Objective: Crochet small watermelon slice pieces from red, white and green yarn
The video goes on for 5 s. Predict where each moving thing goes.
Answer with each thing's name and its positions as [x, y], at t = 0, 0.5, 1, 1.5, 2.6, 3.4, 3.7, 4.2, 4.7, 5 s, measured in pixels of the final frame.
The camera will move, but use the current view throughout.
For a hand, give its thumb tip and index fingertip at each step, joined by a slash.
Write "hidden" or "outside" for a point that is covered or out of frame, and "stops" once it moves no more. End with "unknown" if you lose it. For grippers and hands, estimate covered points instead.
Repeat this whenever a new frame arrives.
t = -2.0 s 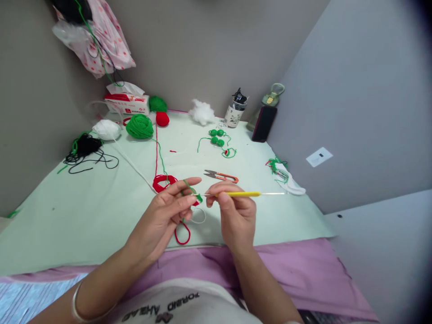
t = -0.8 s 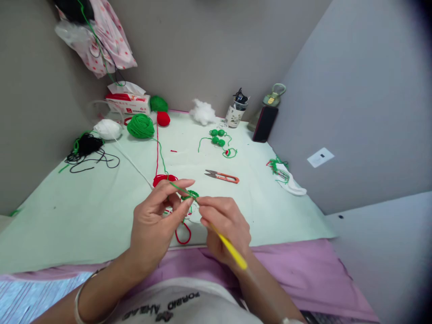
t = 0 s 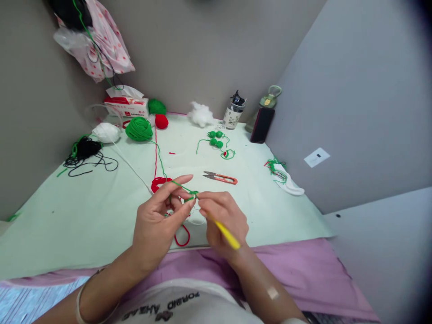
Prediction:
yellow-handled crochet hook: [225, 234] [248, 199] [220, 228] [236, 197] [212, 233] [243, 195] [238, 191] [236, 184] [237, 190] [238, 188]
crocheted watermelon piece: [192, 195] [194, 198] [191, 199] [199, 202] [188, 199] [192, 198] [200, 200] [193, 205] [197, 201] [197, 201]
left hand: [195, 198]/[192, 178] [197, 195]/[198, 177] [200, 194]/[199, 178] [201, 198]/[202, 185] [198, 197]/[201, 181] [196, 194]/[198, 184] [200, 197]/[202, 185] [197, 200]/[205, 184] [199, 196]/[202, 184] [199, 198]/[200, 184]
right hand: [205, 209]/[194, 203] [225, 197]/[214, 198] [203, 204]/[191, 199] [212, 194]/[203, 196] [205, 206]/[192, 203] [216, 194]/[205, 194] [214, 190]/[204, 191] [223, 184]/[214, 193] [218, 189]/[208, 192] [222, 189]/[211, 194]

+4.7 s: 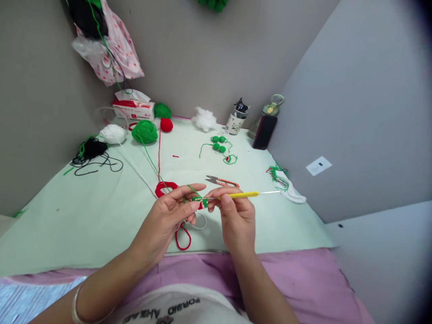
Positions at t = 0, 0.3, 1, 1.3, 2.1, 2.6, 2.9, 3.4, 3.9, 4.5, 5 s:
yellow-handled crochet hook: [241, 195] [242, 194] [237, 229] [252, 210] [246, 201] [247, 208] [244, 217] [253, 205] [228, 254] [244, 206] [243, 205]
left hand: [204, 200]/[207, 188] [204, 201]/[205, 188] [203, 202]/[202, 183] [203, 198]/[205, 183] [204, 203]/[204, 190] [208, 202]/[205, 181] [206, 199]/[203, 179] [204, 202]/[202, 184] [203, 201]/[200, 181] [208, 203]/[210, 190] [209, 206]/[206, 182]
right hand: [223, 194]/[213, 197] [227, 193]/[216, 198] [211, 211]/[201, 205] [225, 203]/[215, 201] [227, 198]/[217, 200] [224, 200]/[216, 199] [227, 206]/[218, 203] [231, 202]/[219, 202] [205, 218]/[197, 212] [223, 200]/[212, 202] [220, 200]/[210, 202]

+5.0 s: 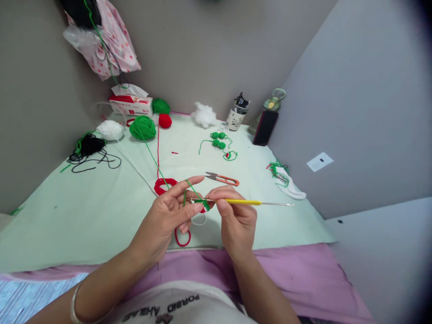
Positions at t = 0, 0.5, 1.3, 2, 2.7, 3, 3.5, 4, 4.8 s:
yellow-handled crochet hook: [242, 202] [249, 210] [242, 214] [248, 196] [263, 189] [234, 218] [272, 183] [283, 209] [257, 227]
crocheted watermelon piece: [205, 207] [200, 200] [197, 199] [201, 199] [196, 194] [209, 201] [216, 202] [214, 194] [222, 188]
left hand: [207, 203]/[204, 178] [206, 198]/[208, 183] [203, 189]/[205, 177] [205, 187]/[209, 176] [206, 181]/[208, 169] [217, 183]/[215, 168] [227, 187]/[225, 171] [223, 174]/[216, 160] [226, 184]/[221, 172]
right hand: [218, 197]/[208, 199] [221, 201]/[212, 196] [216, 197]/[205, 193] [224, 185]/[212, 182] [228, 183]/[216, 181] [221, 190]/[209, 183] [251, 174]/[241, 175] [248, 201]/[238, 204] [232, 203]/[229, 196]

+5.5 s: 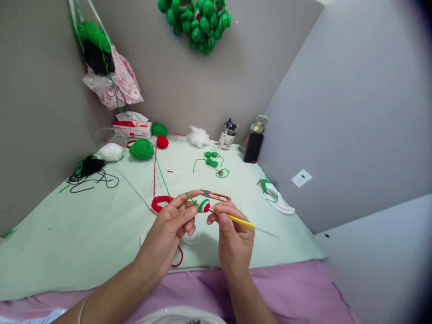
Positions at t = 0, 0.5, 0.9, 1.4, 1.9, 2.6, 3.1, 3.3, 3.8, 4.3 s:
yellow-handled crochet hook: [239, 221] [239, 221] [239, 220] [239, 221] [237, 220] [241, 210] [246, 212] [248, 215] [249, 209] [240, 213]
crocheted watermelon piece: [204, 206] [204, 207] [204, 208] [204, 211] [205, 216] [202, 217] [208, 218] [206, 217] [204, 220] [205, 217]
left hand: [203, 204]/[201, 192] [203, 204]/[200, 202] [202, 205]/[200, 205] [203, 208]/[200, 207] [208, 213]/[203, 190] [206, 214]/[211, 203] [208, 215]/[205, 201] [207, 215]/[204, 195] [205, 219]/[209, 204] [208, 213]/[209, 210]
right hand: [219, 213]/[216, 210] [220, 213]/[216, 212] [220, 212]/[216, 211] [220, 213]/[215, 213] [219, 213]/[214, 214] [231, 205]/[224, 211] [236, 207]/[228, 212] [234, 210]/[228, 214] [241, 206]/[235, 213] [221, 209]/[212, 209]

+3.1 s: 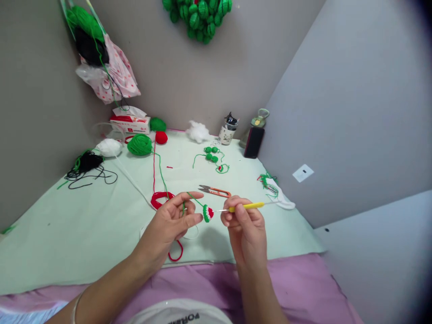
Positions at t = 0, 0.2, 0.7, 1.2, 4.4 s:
orange thread snips: [215, 191] [215, 191] [215, 191] [215, 191] [177, 189]
left hand: [207, 210]/[204, 196] [206, 211]/[203, 190] [204, 214]/[209, 199] [207, 208]/[208, 205] unknown
right hand: [236, 202]/[228, 207] [234, 205]/[227, 209] [241, 200]/[235, 208] [220, 204]/[211, 204] [170, 199]/[176, 189]

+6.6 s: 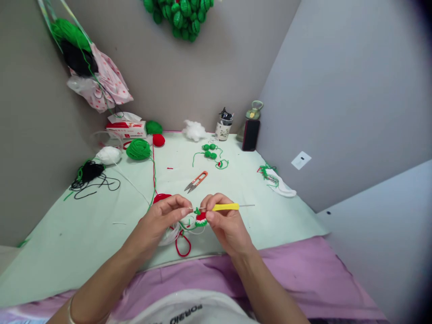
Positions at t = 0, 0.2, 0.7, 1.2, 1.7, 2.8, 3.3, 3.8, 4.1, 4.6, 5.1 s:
yellow-handled crochet hook: [225, 207] [223, 208] [222, 208] [229, 204] [227, 205] [226, 213] [221, 224] [225, 229] [232, 221] [233, 229] [241, 226]
crocheted watermelon piece: [201, 218] [198, 220] [207, 222] [213, 217] [202, 211] [199, 210] [198, 211] [193, 214] [200, 211] [199, 219] [209, 211]
left hand: [191, 207]/[191, 212] [196, 212]/[194, 214] [186, 209]/[182, 212] [165, 188]/[167, 187] [200, 214]/[201, 212] [196, 207]/[196, 207] [196, 210]/[198, 210] [192, 208]/[195, 212] [196, 209]/[188, 209] [149, 164]/[174, 188] [143, 166]/[167, 177]
right hand: [204, 214]/[209, 212] [201, 215]/[208, 213] [209, 216]/[213, 214] [215, 210]/[219, 209] [204, 203]/[205, 204] [205, 208]/[203, 207] [200, 213]/[195, 210] [201, 216]/[192, 216] [204, 211]/[203, 214] [204, 219]/[202, 225] [214, 213]/[213, 219]

